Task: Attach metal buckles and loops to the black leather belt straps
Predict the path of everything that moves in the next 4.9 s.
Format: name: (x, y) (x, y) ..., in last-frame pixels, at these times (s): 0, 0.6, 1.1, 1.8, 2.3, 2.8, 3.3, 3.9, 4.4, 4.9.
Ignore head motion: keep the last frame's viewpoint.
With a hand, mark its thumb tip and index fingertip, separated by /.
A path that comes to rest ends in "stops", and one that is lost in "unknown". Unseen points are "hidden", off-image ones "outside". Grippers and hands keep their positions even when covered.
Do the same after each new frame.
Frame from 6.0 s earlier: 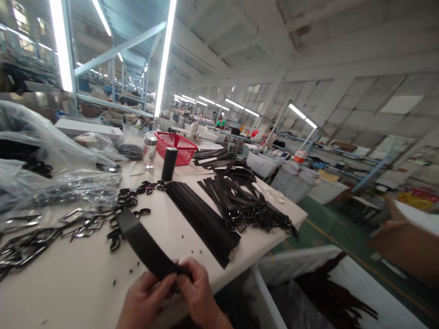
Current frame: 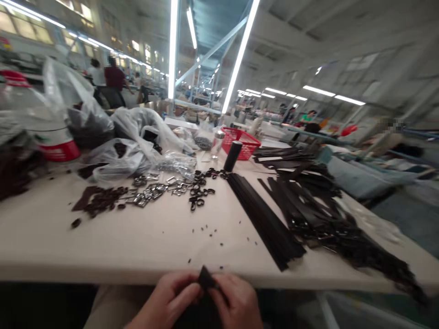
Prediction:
black leather strap: (206, 281) (242, 247) (240, 247) (220, 262) (220, 266) (215, 280) (206, 277) (207, 280) (211, 286) (216, 289)
black keeper loop: hidden hidden (194, 206) (213, 257) (216, 263) (204, 263) (202, 271) (214, 286) hidden hidden
left hand: (198, 288)/(204, 286) (188, 207)/(190, 207) (200, 203)/(193, 209) (215, 253)/(216, 245) (217, 271)/(217, 254) (201, 265)/(200, 256) (202, 282)/(201, 262) (198, 263)/(193, 264) (200, 255)/(200, 259) (187, 192)/(188, 192)
right hand: (218, 281)/(213, 277) (240, 248)/(239, 250) (240, 249)/(237, 247) (220, 267)/(215, 267) (218, 268)/(215, 276) (209, 290)/(211, 275) (212, 291)/(209, 294) (217, 290)/(213, 293) (210, 281)/(205, 291) (215, 288)/(210, 294)

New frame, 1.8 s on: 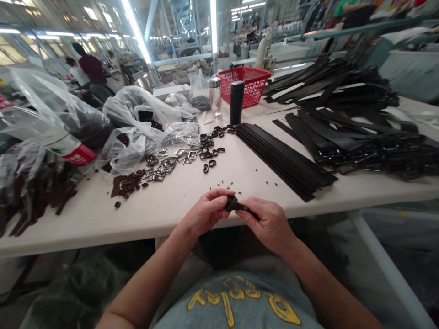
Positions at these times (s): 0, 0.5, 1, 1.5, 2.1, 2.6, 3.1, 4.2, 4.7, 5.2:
black leather strap: (237, 206) (239, 209) (236, 219) (229, 219) (231, 221) (235, 224) (241, 226) (236, 214) (229, 207) (233, 210)
black keeper loop: (229, 203) (233, 207) (223, 209) (224, 215) (237, 224) hidden hidden hidden hidden hidden
metal buckle: hidden hidden hidden hidden hidden hidden hidden (200, 168) (220, 193) (233, 207)
left hand: (228, 199)/(231, 194) (233, 212)/(234, 200) (219, 211)/(219, 205) (224, 223)/(222, 209) (216, 210)/(215, 212) (218, 204)/(220, 208) (198, 157)/(200, 157) (199, 158)/(198, 161) (215, 191)/(217, 196) (224, 207)/(226, 208)
right hand: (238, 209)/(234, 210) (237, 210)/(236, 217) (234, 227)/(235, 217) (235, 227)/(235, 230) (242, 226)/(240, 229) (232, 221)/(231, 229) (239, 225)/(237, 230) (238, 216)/(237, 225) (235, 211)/(232, 219) (235, 212)/(232, 220)

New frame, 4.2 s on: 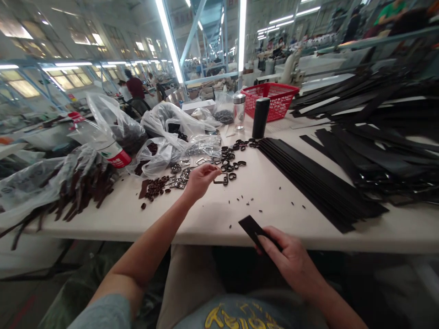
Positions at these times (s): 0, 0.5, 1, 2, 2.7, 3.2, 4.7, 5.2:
black leather strap: (257, 234) (249, 225) (254, 229) (246, 230) (243, 225) (241, 220) hidden hidden
metal buckle: (221, 180) (240, 209) (253, 225) (238, 217) (246, 228) (246, 232) hidden hidden
left hand: (221, 171)/(219, 173) (236, 206)/(237, 211) (244, 224)/(246, 225) (232, 212)/(232, 217) (242, 225)/(239, 229) (244, 227)/(242, 227) unknown
right hand: (258, 236)/(257, 246) (255, 231)/(252, 239) (255, 232)/(251, 239) (249, 232)/(246, 241) (249, 234)/(246, 240) (249, 236)/(247, 246) unknown

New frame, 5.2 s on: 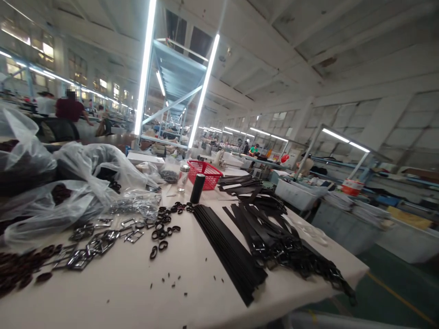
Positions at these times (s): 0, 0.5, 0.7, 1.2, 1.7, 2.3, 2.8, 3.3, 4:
black leather strap: hidden outside (255, 296) (173, 285) (187, 275) (192, 260) (196, 253) (190, 257) (186, 256)
black keeper loop: hidden hidden hidden (174, 282) (187, 279) (192, 263) (196, 253) (191, 255) (186, 261)
metal buckle: hidden outside outside (169, 323) (185, 325) (195, 294) (199, 282) (192, 290) (187, 300)
black keeper loop: hidden hidden hidden hidden hidden hidden (152, 251) (159, 248) (185, 278)

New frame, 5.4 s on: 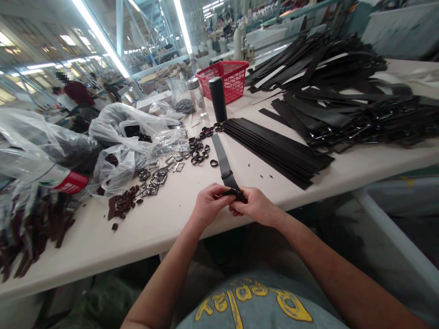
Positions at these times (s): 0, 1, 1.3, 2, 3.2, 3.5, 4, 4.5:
black leather strap: (226, 170) (221, 180) (216, 182) (216, 179) (213, 183) (209, 184) (215, 179) (251, 143)
black keeper loop: (227, 174) (221, 180) hidden hidden hidden hidden hidden hidden
metal buckle: hidden (240, 205) hidden hidden (240, 196) (238, 196) (240, 203) (281, 164)
black keeper loop: (233, 193) (231, 191) (228, 190) hidden (224, 190) (222, 191) (233, 190) hidden
left hand: (234, 197)/(234, 193) (213, 171)/(225, 172) (222, 181)/(233, 182) (231, 187)/(238, 188) (227, 194)/(224, 185) (218, 189)/(224, 186) (233, 193)/(236, 183) (233, 194)/(236, 188)
right hand: (228, 204)/(229, 201) (233, 198)/(234, 208) (230, 197)/(233, 208) (231, 198)/(231, 206) (229, 197)/(229, 203) (228, 197)/(228, 201) (232, 193)/(236, 202) (274, 157)/(271, 168)

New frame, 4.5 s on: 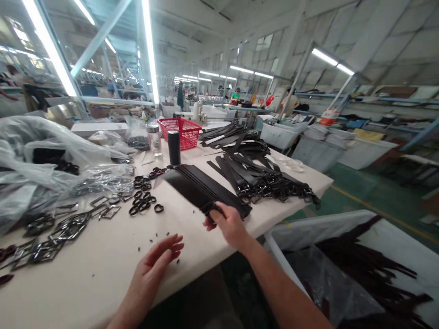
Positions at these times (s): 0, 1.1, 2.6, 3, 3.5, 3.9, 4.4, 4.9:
black leather strap: (194, 193) hidden (234, 171) stops
metal buckle: (215, 214) hidden (227, 179) stops
black leather strap: hidden (211, 186) (153, 296) (157, 294) (173, 267) (193, 237) (191, 237) (174, 258)
black keeper loop: (159, 208) (159, 208) (159, 208) (159, 208) (159, 208) (159, 208) (163, 220) (160, 253)
left hand: (170, 248)/(175, 239) (173, 250)/(180, 244) (139, 295)/(141, 261) (149, 302)/(155, 283) (152, 300)/(156, 309) (155, 224)/(159, 224) (161, 222)/(161, 229) (158, 246)/(163, 241)
right hand: (208, 209)/(207, 217) (217, 190)/(221, 190) (152, 306)/(152, 284) (159, 295)/(161, 296) (175, 268)/(176, 271) (192, 239)/(195, 242) (190, 239)/(193, 242) (175, 261)/(176, 264)

